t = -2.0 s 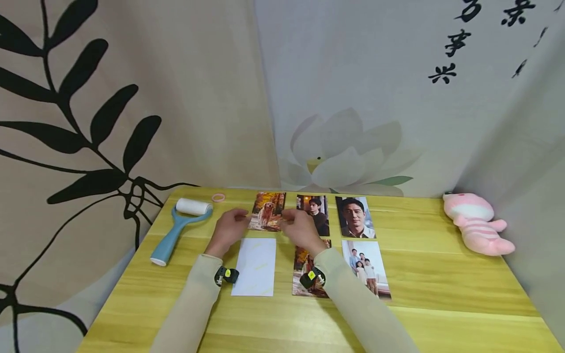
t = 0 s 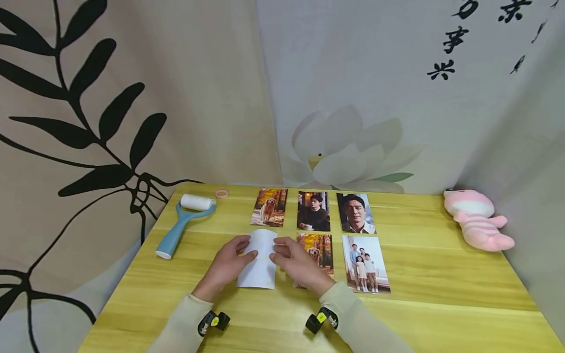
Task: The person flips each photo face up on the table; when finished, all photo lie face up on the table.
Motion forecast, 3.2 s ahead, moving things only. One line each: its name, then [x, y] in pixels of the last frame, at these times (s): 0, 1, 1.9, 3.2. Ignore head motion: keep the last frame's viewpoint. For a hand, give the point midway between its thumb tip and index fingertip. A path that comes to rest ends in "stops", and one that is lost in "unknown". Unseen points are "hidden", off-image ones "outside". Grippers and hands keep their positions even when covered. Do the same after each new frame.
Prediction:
family portrait photo with white back: [260, 259] [259, 256] [269, 242] [261, 251]
right hand: [267, 246] [262, 237] [269, 228] [272, 244]

